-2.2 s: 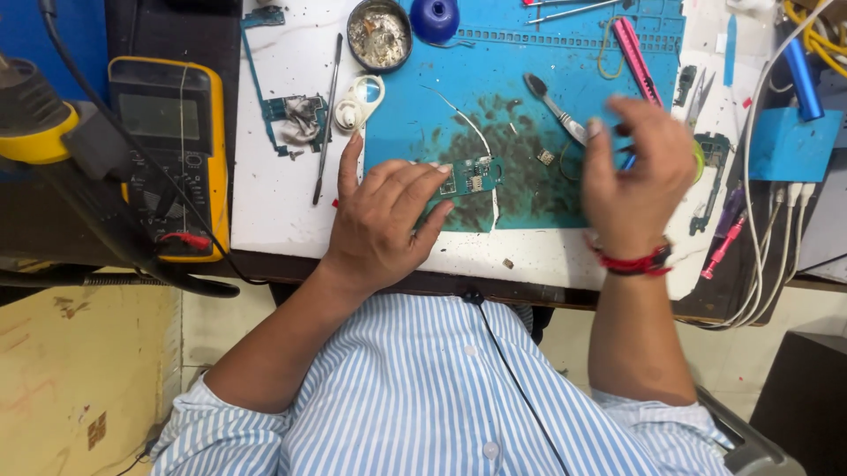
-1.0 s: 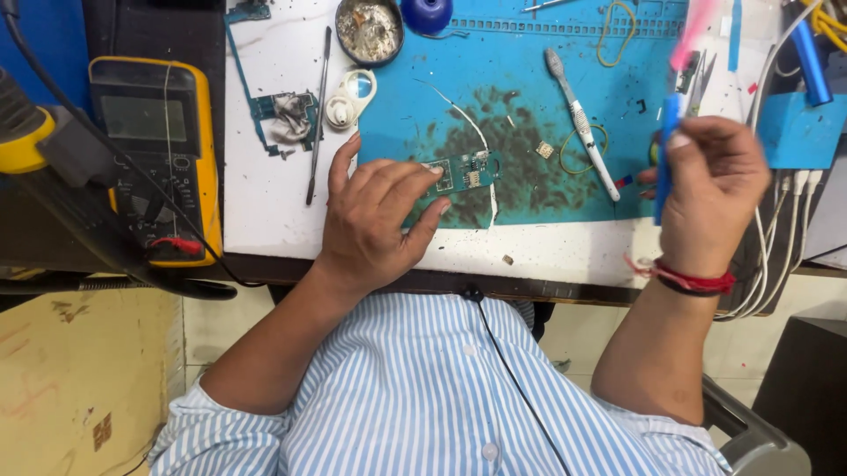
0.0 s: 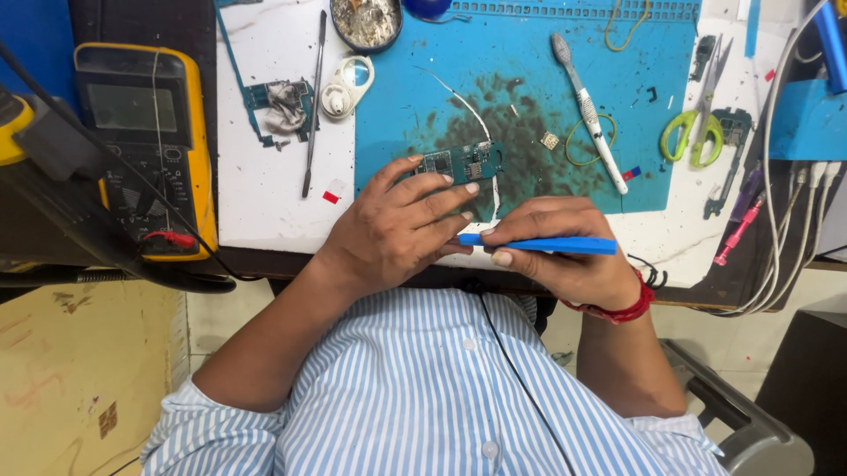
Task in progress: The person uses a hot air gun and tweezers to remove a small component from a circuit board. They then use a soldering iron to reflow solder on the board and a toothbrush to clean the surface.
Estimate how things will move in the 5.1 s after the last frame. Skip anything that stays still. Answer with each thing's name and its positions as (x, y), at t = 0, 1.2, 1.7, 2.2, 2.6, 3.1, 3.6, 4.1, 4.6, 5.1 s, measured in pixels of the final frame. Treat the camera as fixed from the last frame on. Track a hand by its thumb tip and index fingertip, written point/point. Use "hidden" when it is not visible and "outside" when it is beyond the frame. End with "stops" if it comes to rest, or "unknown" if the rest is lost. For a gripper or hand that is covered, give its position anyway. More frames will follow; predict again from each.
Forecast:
blue craft knife: (536, 243) (591, 205) (513, 221) (499, 220) (493, 226) (489, 220) (494, 220) (500, 218) (502, 219) (526, 194)
left hand: (463, 248)/(464, 216) (441, 189)/(426, 164) (447, 189)/(427, 153) (446, 188)/(426, 152) (445, 188)/(425, 152) (442, 187)/(425, 152) (445, 187)/(427, 153) (445, 188)/(425, 152) (447, 188)/(427, 153) (426, 182)/(434, 149)
right hand: (499, 260)/(491, 238) (551, 162)/(561, 163) (480, 190)/(489, 178) (462, 198)/(472, 184) (461, 199)/(468, 188) (459, 198)/(464, 182) (462, 195)/(471, 181) (467, 194)/(475, 180) (469, 194)/(478, 182) (485, 180)/(498, 160)

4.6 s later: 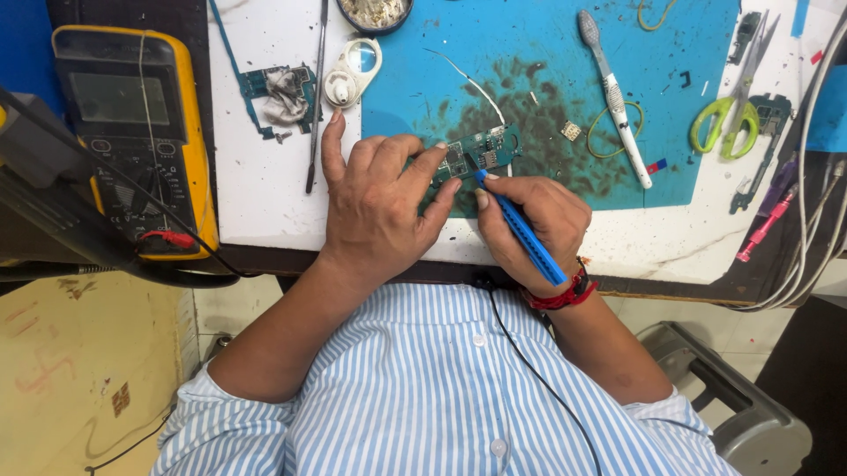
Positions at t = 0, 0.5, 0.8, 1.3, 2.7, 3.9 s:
blue craft knife: (519, 226) (546, 199) (551, 192) (539, 204) (524, 226) (527, 213)
small green circuit board: (471, 155) (466, 167) (463, 175) stops
left hand: (458, 187)/(437, 148) (436, 180)/(446, 144) (439, 167)/(437, 146) (443, 172)/(437, 148) (443, 172)/(435, 148) (471, 206)/(439, 145)
right hand: (482, 194)/(492, 182) (500, 180)/(515, 158) (497, 180)/(505, 162) (483, 186)/(494, 170) (478, 191)/(489, 183) (477, 185)/(489, 179)

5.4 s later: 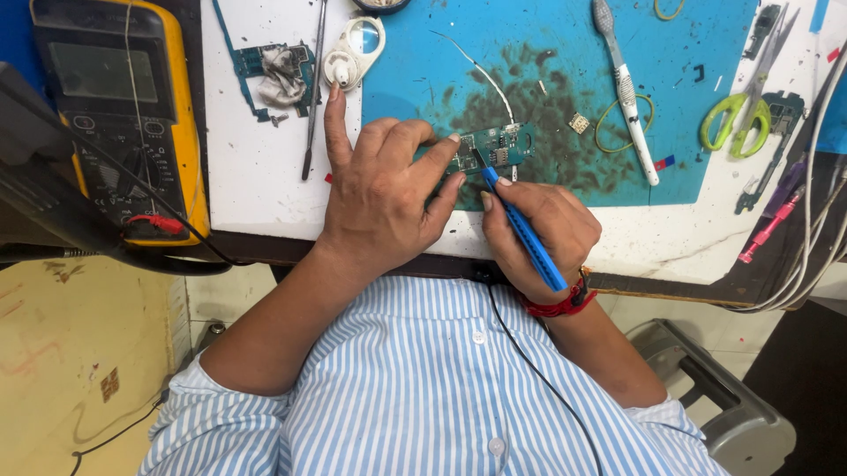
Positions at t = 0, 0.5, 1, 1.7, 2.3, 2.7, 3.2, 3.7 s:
blue craft knife: (523, 227) (520, 230) (529, 228) (565, 187) (561, 191) (565, 190) (564, 190) (570, 185)
right hand: (489, 195)/(501, 185) (489, 196)/(502, 184) (493, 196)/(511, 183) (517, 180)/(525, 158) (510, 184)/(518, 160) (513, 183)/(520, 158) (511, 184)/(519, 159) (518, 180)/(525, 156)

